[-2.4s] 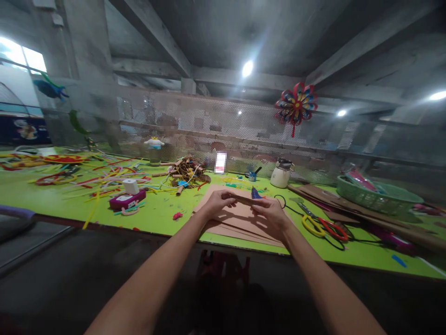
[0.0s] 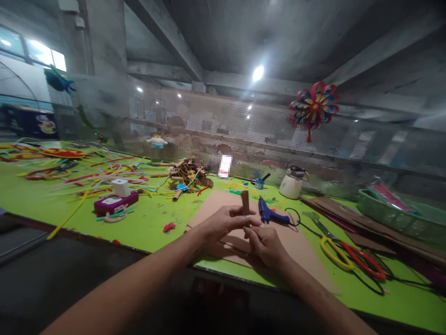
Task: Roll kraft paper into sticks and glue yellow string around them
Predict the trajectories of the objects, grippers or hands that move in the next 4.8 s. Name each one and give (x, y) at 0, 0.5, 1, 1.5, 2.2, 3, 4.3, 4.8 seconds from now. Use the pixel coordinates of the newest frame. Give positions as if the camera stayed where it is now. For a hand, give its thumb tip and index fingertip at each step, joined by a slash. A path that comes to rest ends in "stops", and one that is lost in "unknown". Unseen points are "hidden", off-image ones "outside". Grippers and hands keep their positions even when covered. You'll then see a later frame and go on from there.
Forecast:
folded brown kraft paper strip: (245, 206) (250, 213) (251, 217) (250, 215) (250, 221) (254, 223) (242, 198) (227, 194)
left hand: (250, 220)/(257, 216) (253, 223)/(254, 225) (257, 232)/(255, 231) (254, 226)/(259, 230) (253, 228)/(261, 234) (256, 235)/(258, 239) (242, 199)/(246, 207) (227, 200)/(229, 200)
right hand: (247, 231)/(248, 245) (257, 221)/(260, 232) (259, 219)/(262, 234) (261, 217)/(260, 231) (258, 224)/(257, 217) (262, 217)/(257, 208) (249, 190)/(248, 192) (236, 191)/(237, 189)

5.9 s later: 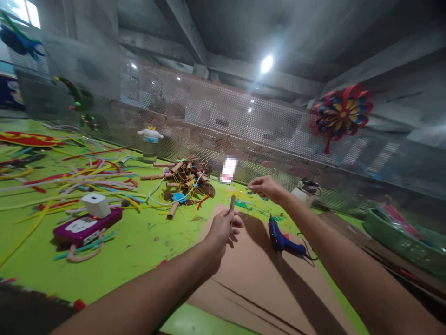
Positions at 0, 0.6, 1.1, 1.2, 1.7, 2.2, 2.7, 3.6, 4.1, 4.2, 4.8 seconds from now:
folded brown kraft paper strip: (231, 208) (233, 193) (258, 318) outside outside outside outside outside outside outside outside
thin yellow string: (243, 190) (244, 196) (253, 270) (270, 315) outside outside outside outside outside outside outside
left hand: (235, 212)/(237, 214) (236, 195)/(240, 197) (265, 331)/outside outside outside outside outside outside outside outside outside
right hand: (248, 188)/(250, 189) (246, 193)/(247, 203) (252, 221)/(245, 234) (255, 237)/(246, 256) outside unknown

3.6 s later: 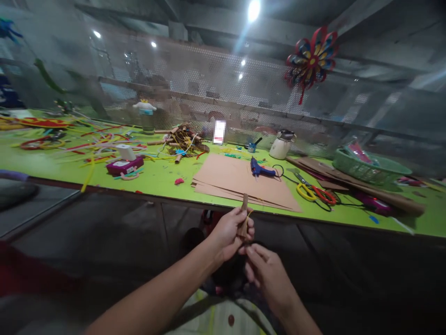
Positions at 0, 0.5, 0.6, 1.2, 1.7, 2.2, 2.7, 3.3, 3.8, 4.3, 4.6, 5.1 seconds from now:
folded brown kraft paper strip: (243, 217) (250, 225) (250, 224) (249, 215) (251, 220) (242, 219) (223, 212) (200, 194) (218, 204) (229, 207) (231, 205) (211, 196)
thin yellow string: (245, 222) (247, 230) (247, 230) (249, 230) (250, 231) (236, 235) (219, 229) (218, 211) (220, 198) (231, 203) (233, 200) (216, 188)
left hand: (248, 213)/(251, 211) (254, 220)/(258, 217) (254, 220)/(258, 217) (253, 212)/(256, 209) (255, 215)/(263, 215) (245, 214)/(252, 217) (226, 211)/(234, 213) (204, 197)/(212, 194) (221, 202)/(229, 208) (229, 204)/(238, 212) (229, 206)/(236, 214) (212, 195)/(224, 201)
right hand: (248, 247)/(239, 254) (245, 248)/(249, 267) (245, 250)/(248, 268) (247, 249)/(242, 263) (248, 253)/(243, 267) (259, 220)/(253, 196) (239, 223)/(230, 209) (235, 221)/(236, 231) (225, 189)/(229, 198) (234, 184)/(237, 192) (235, 189)/(237, 195) (242, 192)/(240, 198)

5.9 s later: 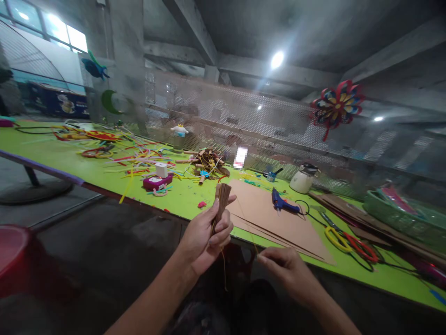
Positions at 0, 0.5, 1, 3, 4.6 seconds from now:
folded brown kraft paper strip: (220, 205) (235, 218) (263, 229) (258, 224) (265, 193)
thin yellow string: (224, 233) (234, 264) (246, 289) (260, 224) (266, 190)
left hand: (221, 200)/(235, 199) (237, 214)/(250, 220) (266, 235)/(269, 242) (262, 231)/(261, 233) (270, 196)/(266, 205)
right hand: (260, 257)/(260, 269) (236, 299)/(235, 312) (285, 245)/(281, 219) (264, 212)/(260, 213) (266, 192)/(262, 201)

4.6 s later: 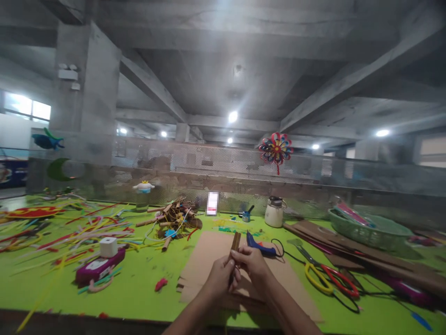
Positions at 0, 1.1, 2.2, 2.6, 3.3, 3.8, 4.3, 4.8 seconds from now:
folded brown kraft paper strip: (234, 251) (220, 261) (230, 262) (225, 252) (223, 253) (229, 260) stops
thin yellow string: (235, 248) (221, 257) (235, 295) (226, 264) (224, 318) (221, 311) stops
left hand: (239, 255)/(240, 266) (224, 271)/(229, 273) (234, 276)/(232, 277) (230, 257)/(230, 257) (226, 258)/(229, 258) (234, 265)/(236, 268) (234, 269)/(235, 271) (234, 268)/(238, 270)
right hand: (234, 251)/(234, 262) (234, 286)/(229, 296) (245, 312)/(247, 329) (244, 330)/outside (257, 271)/(258, 281) (230, 244)/(232, 248) (234, 248)/(233, 254) (232, 251)/(232, 244)

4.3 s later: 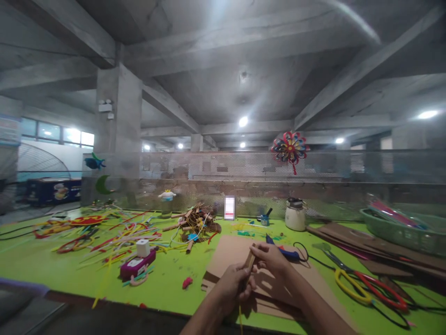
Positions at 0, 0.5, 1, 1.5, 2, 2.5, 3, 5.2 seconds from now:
folded brown kraft paper strip: (249, 262) (249, 263) (257, 257) (255, 254) (248, 243) (249, 250) (248, 252) (245, 249)
thin yellow string: (240, 307) (241, 309) (245, 310) (256, 250) (245, 298) (246, 316) (246, 318) (247, 319)
left hand: (253, 267)/(255, 270) (254, 267)/(258, 270) (256, 265)/(263, 274) (255, 262)/(259, 271) (250, 247)/(253, 254) (249, 256)/(251, 263) (249, 255)/(251, 263) (249, 252)/(251, 258)
right hand: (252, 248)/(252, 254) (250, 251)/(251, 245) (254, 256)/(254, 242) unknown

